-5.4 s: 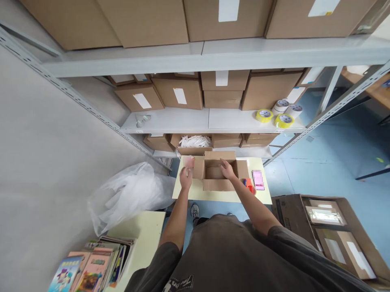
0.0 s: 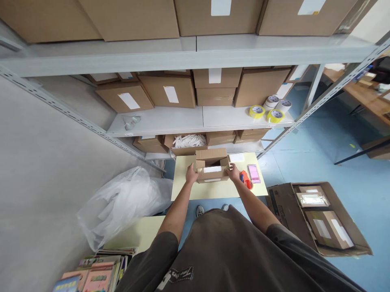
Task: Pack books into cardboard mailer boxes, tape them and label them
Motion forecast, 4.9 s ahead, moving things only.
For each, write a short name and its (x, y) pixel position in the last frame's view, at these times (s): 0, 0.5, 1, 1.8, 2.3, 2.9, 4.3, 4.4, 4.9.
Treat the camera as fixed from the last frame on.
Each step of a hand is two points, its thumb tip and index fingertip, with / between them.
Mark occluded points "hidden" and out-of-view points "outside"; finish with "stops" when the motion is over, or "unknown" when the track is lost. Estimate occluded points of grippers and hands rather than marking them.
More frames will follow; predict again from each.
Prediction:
orange and blue tape dispenser: (246, 179) (246, 179) (248, 175) (248, 175) (222, 161) (217, 166) (220, 165) stops
left hand: (200, 172)/(193, 162) (200, 159)/(198, 157) (199, 164)/(193, 158) (200, 163)/(192, 161) (200, 163)/(194, 161) (211, 159)/(212, 161) (197, 168)/(197, 170) (197, 169)/(194, 170) (200, 165)/(198, 167)
right hand: (225, 168)/(227, 166) (226, 169)/(227, 168) (246, 170)/(246, 166) (241, 180)/(242, 179) (221, 166)/(224, 165) stops

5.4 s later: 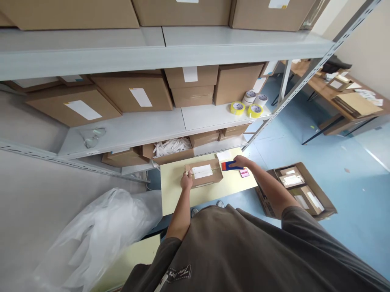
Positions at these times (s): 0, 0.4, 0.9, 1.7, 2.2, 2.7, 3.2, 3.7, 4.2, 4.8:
brown cardboard mailer box: (204, 172) (198, 174) (185, 175) (200, 175) (208, 174) (189, 175) (203, 175) (207, 173) (183, 174) (191, 174)
orange and blue tape dispenser: (231, 165) (231, 168) (195, 169) (204, 170) (243, 169) (197, 173) (204, 173) (241, 170) (191, 169) (227, 168)
left hand: (190, 171)/(188, 173) (182, 172)/(183, 174) (165, 174)/(167, 174) (190, 170)/(191, 169) (198, 169)/(200, 170) (168, 173)/(169, 174) (191, 172)/(190, 175) (195, 170)/(193, 173) (168, 168)/(169, 170) (179, 168)/(179, 170)
right hand: (226, 167)/(234, 167) (228, 168)/(236, 170) (190, 171)/(200, 170) (198, 172)/(206, 168) (239, 170)/(247, 171) (193, 174)/(201, 173) (201, 174)/(208, 171) (238, 171)/(245, 171) (185, 171)/(193, 168) (224, 168)/(232, 167)

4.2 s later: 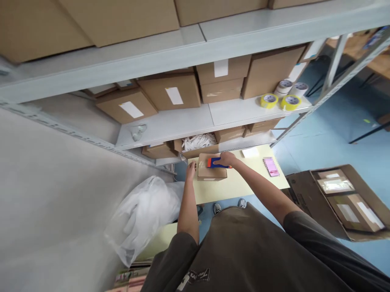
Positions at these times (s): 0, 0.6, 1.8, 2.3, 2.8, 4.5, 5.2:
brown cardboard mailer box: (209, 167) (216, 168) (216, 166) (224, 165) (228, 165) stops
orange and blue tape dispenser: (218, 162) (255, 163) (251, 172) stops
left hand: (195, 160)/(196, 162) (206, 161)/(205, 162) (208, 160)/(206, 161) (212, 162)/(210, 158) (222, 175)/(217, 170) (250, 147)/(249, 151) (248, 146)/(245, 146)
right hand: (213, 163)/(220, 161) (251, 163)/(260, 163) (225, 160)/(226, 162) unknown

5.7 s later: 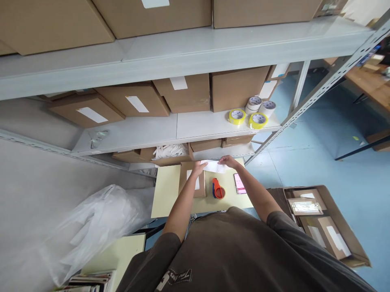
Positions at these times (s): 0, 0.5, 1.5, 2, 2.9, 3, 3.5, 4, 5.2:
white shipping label: (209, 165) (209, 166) (207, 166) (202, 163) (182, 172) (177, 173) (175, 174) (179, 176) (179, 189)
left hand: (209, 162)/(207, 162) (209, 163)/(208, 164) (207, 164)/(205, 165) (202, 163)/(199, 164) (181, 181)/(180, 176) (177, 181)/(176, 176) (176, 182)/(175, 178) (179, 184)/(174, 175) (182, 191)/(183, 189)
right hand: (218, 164)/(221, 164) (217, 162)/(221, 163) (220, 161)/(222, 162) (226, 165)/(222, 162) (188, 183)/(189, 183) (184, 186)/(186, 186) (182, 189)/(184, 190) (183, 190)/(185, 191) (180, 191)/(182, 193)

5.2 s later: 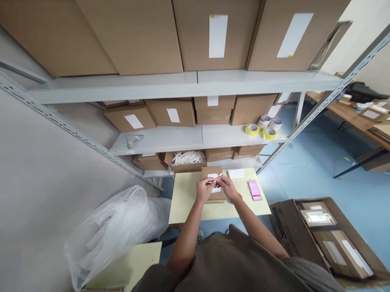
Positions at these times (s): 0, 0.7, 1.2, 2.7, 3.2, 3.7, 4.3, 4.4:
white shipping label: (214, 178) (214, 176) (216, 176) (213, 167) (187, 175) (163, 177) (202, 171) (206, 174)
white label backing paper: hidden hidden hidden (238, 172) (201, 169) hidden hidden hidden
left hand: (217, 180)/(216, 179) (215, 176)/(216, 177) (218, 176)/(218, 176) (208, 168)/(206, 170) (184, 175)/(185, 179) (164, 182)/(167, 184) (203, 180)/(199, 177) (203, 178)/(202, 180)
right hand: (217, 178)/(216, 182) (216, 177)/(214, 180) (220, 176)/(217, 179) (249, 172)/(250, 177) (202, 167)/(206, 169) (180, 157)/(182, 161) (204, 176)/(205, 179) (207, 179)/(209, 183)

